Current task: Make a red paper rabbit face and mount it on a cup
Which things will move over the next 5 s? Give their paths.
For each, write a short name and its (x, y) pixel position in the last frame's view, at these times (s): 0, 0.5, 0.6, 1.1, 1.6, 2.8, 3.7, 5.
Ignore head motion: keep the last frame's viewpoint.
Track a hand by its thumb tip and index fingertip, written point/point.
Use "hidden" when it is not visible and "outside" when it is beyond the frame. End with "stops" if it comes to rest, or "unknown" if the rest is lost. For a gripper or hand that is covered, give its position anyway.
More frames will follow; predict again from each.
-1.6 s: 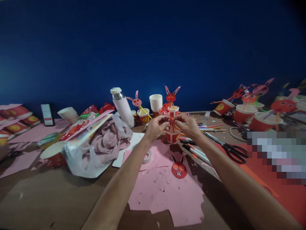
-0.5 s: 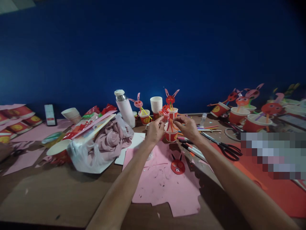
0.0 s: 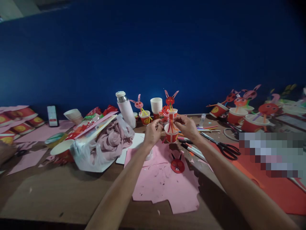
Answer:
red paper rabbit face: (177, 165) (177, 165) (177, 165) (177, 165) (177, 165) (176, 164) (184, 126) (171, 121)
left hand: (160, 126)/(163, 120) (165, 130)/(163, 128) (165, 131)/(164, 128) (163, 141)/(166, 139) (168, 150)/(166, 158) (169, 161)/(170, 164) (159, 129)/(162, 126) (168, 129)/(173, 120)
right hand: (176, 123)/(173, 122) (177, 125)/(173, 123) (178, 125)/(174, 123) (183, 147)/(179, 148) (183, 161)/(185, 163) (183, 166)/(184, 163) (188, 130)/(189, 130) (176, 122)/(178, 123)

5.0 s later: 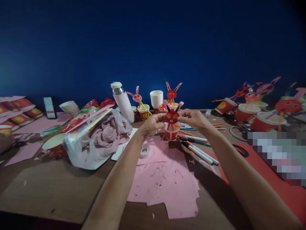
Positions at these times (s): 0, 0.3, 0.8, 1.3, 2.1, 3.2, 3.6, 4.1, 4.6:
red paper rabbit face: (172, 118) (172, 118) (171, 118) (172, 117) (170, 117) (176, 129) (177, 134) (173, 115) (167, 120)
red paper cup with straws: (172, 132) (172, 132) (172, 132) (172, 132) (173, 133) (195, 146) (200, 149) (185, 147) (176, 156)
left hand: (168, 126)/(173, 116) (168, 126)/(174, 117) (171, 125)/(174, 118) (175, 121)/(174, 118) (175, 119)/(173, 119) (172, 129)/(189, 127) (178, 140)/(198, 129) (179, 118)/(181, 120) (173, 122)/(172, 126)
right hand: (176, 118)/(180, 120) (176, 119)/(180, 121) (176, 119)/(179, 121) (175, 118)/(179, 120) (175, 117)/(176, 117) (189, 130)/(189, 128) (189, 143)/(190, 142) (186, 124)/(182, 122) (172, 121)/(174, 126)

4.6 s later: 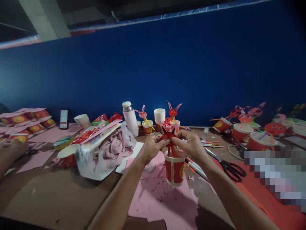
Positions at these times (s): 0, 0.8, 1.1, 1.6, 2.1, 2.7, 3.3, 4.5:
red paper rabbit face: (168, 137) (175, 147) (178, 147) (177, 146) (179, 147) (180, 148) (180, 149) (180, 152)
red paper cup with straws: (175, 169) (178, 176) (181, 177) (183, 180) (185, 183) (187, 183) (188, 185) (188, 186)
left hand: (173, 140)/(172, 142) (177, 152)/(178, 151) (175, 152)/(178, 149) (175, 150)/(175, 151) (179, 152)/(179, 152) (181, 154)/(181, 154) (184, 155)/(183, 154) (185, 161)/(186, 161)
right hand: (172, 138)/(174, 142) (175, 149)/(174, 149) (178, 148)/(178, 149) (177, 149)/(179, 152) (179, 149)/(180, 151) (181, 150)/(183, 154) (182, 150)/(183, 154) (182, 150)/(184, 156)

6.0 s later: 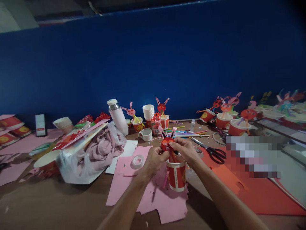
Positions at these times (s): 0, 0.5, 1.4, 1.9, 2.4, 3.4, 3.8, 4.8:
red paper cup with straws: (176, 175) (176, 175) (176, 176) (176, 180) (175, 183) (174, 181) (173, 179) (174, 178)
left hand: (172, 152)/(172, 156) (170, 152)/(171, 156) (172, 150)/(171, 152) (166, 145)/(166, 146) (164, 146)/(164, 148) (163, 146)/(163, 147) (162, 145)/(162, 147) (165, 144)/(165, 144)

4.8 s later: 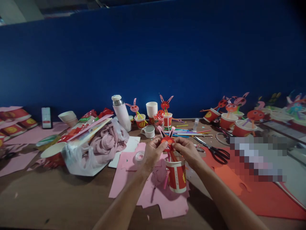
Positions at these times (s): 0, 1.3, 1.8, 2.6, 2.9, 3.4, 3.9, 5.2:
red paper rabbit face: (167, 143) (172, 139) (171, 140) (171, 140) (170, 139) (159, 132) (155, 130) (151, 139)
red paper cup with straws: (176, 175) (178, 169) (178, 169) (178, 170) (177, 170) (166, 160) (162, 155) (159, 166)
left hand: (169, 141)/(168, 141) (172, 151)/(175, 148) (172, 152)/(174, 150) (172, 152)/(174, 153) (172, 151)/(173, 150) (161, 144)/(161, 143) (156, 136)/(159, 134) (146, 143)/(149, 144)
right hand: (172, 144)/(174, 146) (177, 140)/(179, 142) (176, 141)/(178, 143) (175, 140)/(176, 142) (177, 136)/(176, 140) (178, 135)/(176, 139) (167, 150)/(168, 133) (161, 156)/(163, 139)

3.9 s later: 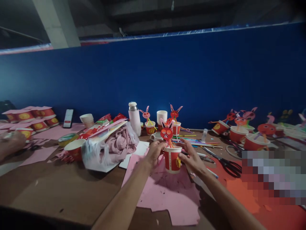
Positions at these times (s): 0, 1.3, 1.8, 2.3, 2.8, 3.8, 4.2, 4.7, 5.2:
red paper rabbit face: (166, 134) (163, 142) (163, 141) (163, 141) (163, 141) (166, 138) (165, 135) stops
red paper cup with straws: (173, 159) (170, 169) (171, 169) (170, 168) (170, 167) (171, 163) (167, 160) (165, 158) (164, 158)
left hand: (167, 140)/(169, 139) (158, 145)/(160, 147) (157, 143)/(157, 144) (157, 142)/(157, 144) (159, 143)/(157, 146) (167, 150)/(166, 146) (171, 156)/(167, 145) (167, 155)/(166, 145) (166, 154)/(166, 145)
right hand: (178, 152)/(178, 138) (172, 158)/(173, 143) (173, 157)/(174, 143) (173, 157)/(174, 143) (172, 157)/(174, 143) (172, 154)/(176, 142) (177, 150)/(176, 142) (173, 158)/(171, 160) (175, 159)/(171, 160)

